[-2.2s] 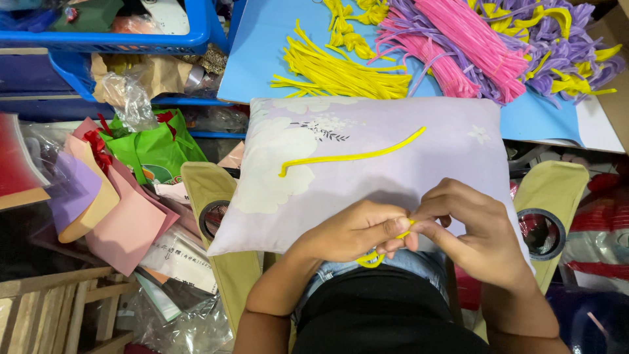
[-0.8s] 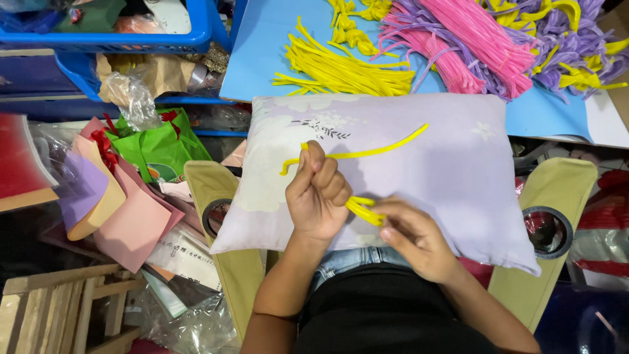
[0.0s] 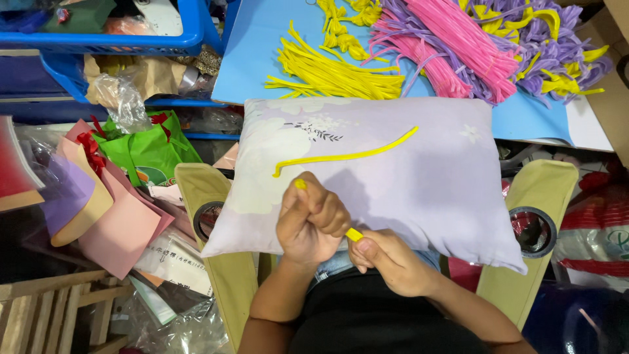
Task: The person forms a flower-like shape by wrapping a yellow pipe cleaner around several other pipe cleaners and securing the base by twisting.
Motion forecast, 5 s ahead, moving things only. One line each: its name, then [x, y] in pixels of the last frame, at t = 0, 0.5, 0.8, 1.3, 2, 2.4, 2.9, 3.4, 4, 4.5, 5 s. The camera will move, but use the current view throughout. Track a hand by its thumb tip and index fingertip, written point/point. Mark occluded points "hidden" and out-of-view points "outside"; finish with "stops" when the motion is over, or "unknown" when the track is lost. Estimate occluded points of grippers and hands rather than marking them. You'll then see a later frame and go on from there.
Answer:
bunch of yellow pipe cleaners: [348, 230] [346, 234] [345, 234] [341, 222] [385, 197] [392, 195] [395, 227] [404, 222] [368, 197] [362, 195] [341, 170]
left hand: [307, 191]/[317, 213] [297, 200]/[305, 217] [297, 197]/[305, 215] [287, 188]/[304, 207] [380, 180]/[386, 202] [388, 189]/[391, 215] [400, 215]/[394, 244] [409, 227]/[409, 246] [357, 182]/[378, 197] [352, 178]/[367, 190] [345, 172]/[344, 180]
right hand: [361, 241]/[365, 264] [364, 242]/[371, 265] [361, 246]/[366, 270] [362, 236]/[360, 262] [394, 195]/[412, 228] [399, 197]/[413, 222] [403, 221]/[395, 215] [408, 212]/[405, 222] [375, 206]/[378, 199] [374, 202]/[378, 202] [361, 204]/[366, 211]

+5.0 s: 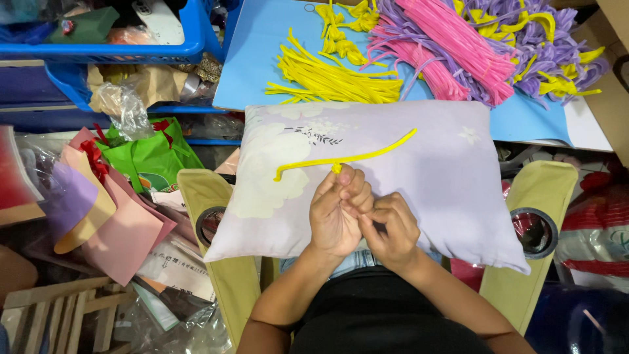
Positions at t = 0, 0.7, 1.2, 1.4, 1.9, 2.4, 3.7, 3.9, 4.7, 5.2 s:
bunch of yellow pipe cleaners: [340, 175] [391, 176] [374, 174] [366, 174] [370, 201] [377, 211] [369, 249] [366, 246] [362, 219] [339, 200]
single yellow pipe cleaner: [348, 159] [348, 159] [350, 166] [367, 194] [379, 194] [378, 205] hidden hidden hidden hidden
left hand: [344, 178]/[343, 185] [338, 189]/[338, 170] [308, 160]/[322, 161] [342, 182]/[358, 188] [306, 179]/[324, 184] [283, 176]/[303, 180] [365, 202]/[375, 199] [372, 202]/[385, 196] [319, 174]/[344, 181] [287, 166]/[309, 168]
right hand: [360, 209]/[366, 215] [410, 185]/[412, 193] [394, 183]/[396, 191] [382, 185]/[388, 193] [378, 197]/[376, 184] [383, 209]/[379, 196] [401, 213]/[399, 213] [380, 214]/[384, 210] [382, 256]/[351, 207] [369, 219]/[355, 219]

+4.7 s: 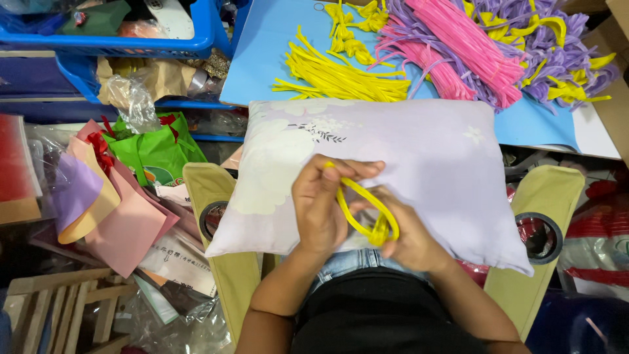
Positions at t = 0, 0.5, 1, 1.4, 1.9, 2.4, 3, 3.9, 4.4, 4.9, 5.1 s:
bunch of yellow pipe cleaners: [368, 213] [345, 194] [339, 191] [339, 206] [330, 214] [317, 211] [314, 203] [340, 159] [365, 152] [377, 160] [405, 187]
left hand: [327, 167]/[350, 174] [294, 158]/[316, 160] [285, 150]/[305, 153] [286, 154]/[308, 157] [289, 167]/[304, 171] [257, 164]/[273, 165] [238, 153]/[252, 153] [300, 123]/[312, 85] [378, 187]/[400, 189] [370, 192]/[379, 209] [379, 216]/[380, 239]
right hand: [386, 251]/[357, 202] [374, 215]/[359, 214] [372, 222]/[374, 228] [353, 223]/[356, 233] [358, 226]/[363, 245] [342, 229]/[359, 244] [349, 219]/[360, 239] [367, 211]/[361, 226] [375, 208]/[368, 231] [380, 212]/[378, 204] [404, 209]/[393, 207]

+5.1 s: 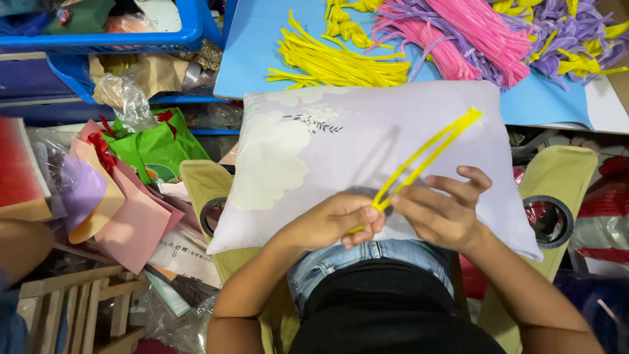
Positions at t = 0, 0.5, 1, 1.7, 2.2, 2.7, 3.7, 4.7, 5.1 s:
bunch of yellow pipe cleaners: [403, 179] [392, 206] [383, 203] [388, 206] [394, 193] [387, 212] [373, 156] [396, 172] [390, 180]
left hand: [377, 210]/[379, 233] [377, 221]/[373, 238] [359, 206]/[362, 205] [373, 207]/[372, 222] [370, 202]/[375, 197] [372, 219]/[375, 230] [374, 146]/[396, 148] [400, 172]/[406, 181] [380, 162]/[386, 158]
right hand: [403, 202]/[392, 200] [398, 206]/[383, 210] [378, 201]/[386, 207] [388, 203]/[391, 200] [390, 190]/[394, 213] [390, 210]/[398, 210] [384, 181]/[384, 187] [382, 202]/[369, 217] [391, 205]/[388, 228]

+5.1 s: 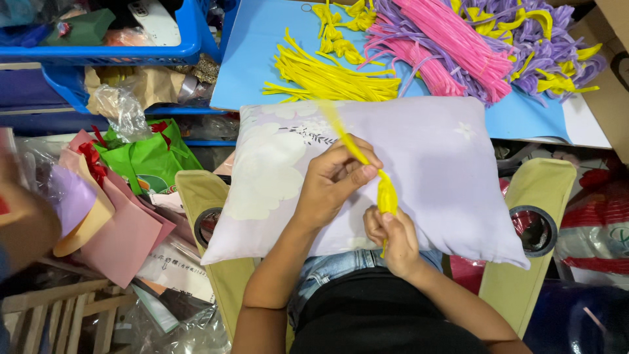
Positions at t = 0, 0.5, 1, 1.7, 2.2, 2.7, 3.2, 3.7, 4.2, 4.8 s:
bunch of yellow pipe cleaners: [384, 187] [406, 188] [408, 188] [393, 195] [355, 189] [349, 187] [346, 183] [359, 187] [381, 180] [372, 179]
left hand: [375, 169]/[380, 165] [392, 192]/[397, 187] [383, 218]/[399, 196] [369, 200]/[383, 167] [360, 171]/[384, 142] [363, 175]/[372, 139] [374, 179]/[395, 142] [361, 190]/[370, 180] [363, 184]/[363, 200] [357, 182]/[351, 199]
right hand: [385, 211]/[382, 234] [401, 202]/[396, 226] [397, 207]/[383, 224] [384, 203]/[378, 225] [368, 208]/[371, 208] [370, 192]/[381, 199] [373, 196]/[380, 203] [386, 176]/[396, 188] [436, 173]/[413, 168] [408, 174]/[405, 174]

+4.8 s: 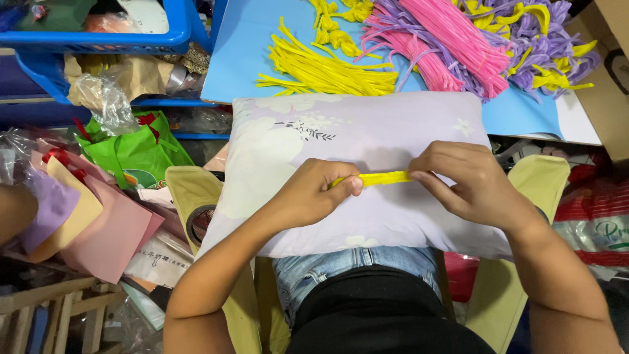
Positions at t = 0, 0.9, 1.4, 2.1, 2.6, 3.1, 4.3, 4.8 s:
bunch of yellow pipe cleaners: [375, 179] [366, 184] [365, 189] [366, 180] [385, 203] [366, 173] [381, 172] [387, 192]
left hand: [360, 181]/[353, 199] [341, 186]/[346, 199] [344, 187]/[346, 206] [350, 179]/[357, 181] [364, 196]/[371, 207] [350, 177]/[354, 188] [358, 180]/[363, 174] [371, 198]/[373, 206]
right hand: [414, 174]/[410, 174] [393, 178]/[396, 179] [397, 191]/[386, 175] [370, 206]/[366, 204] [374, 195]/[388, 212] [376, 190]/[379, 197] [380, 181]/[381, 196] [385, 196]/[382, 204]

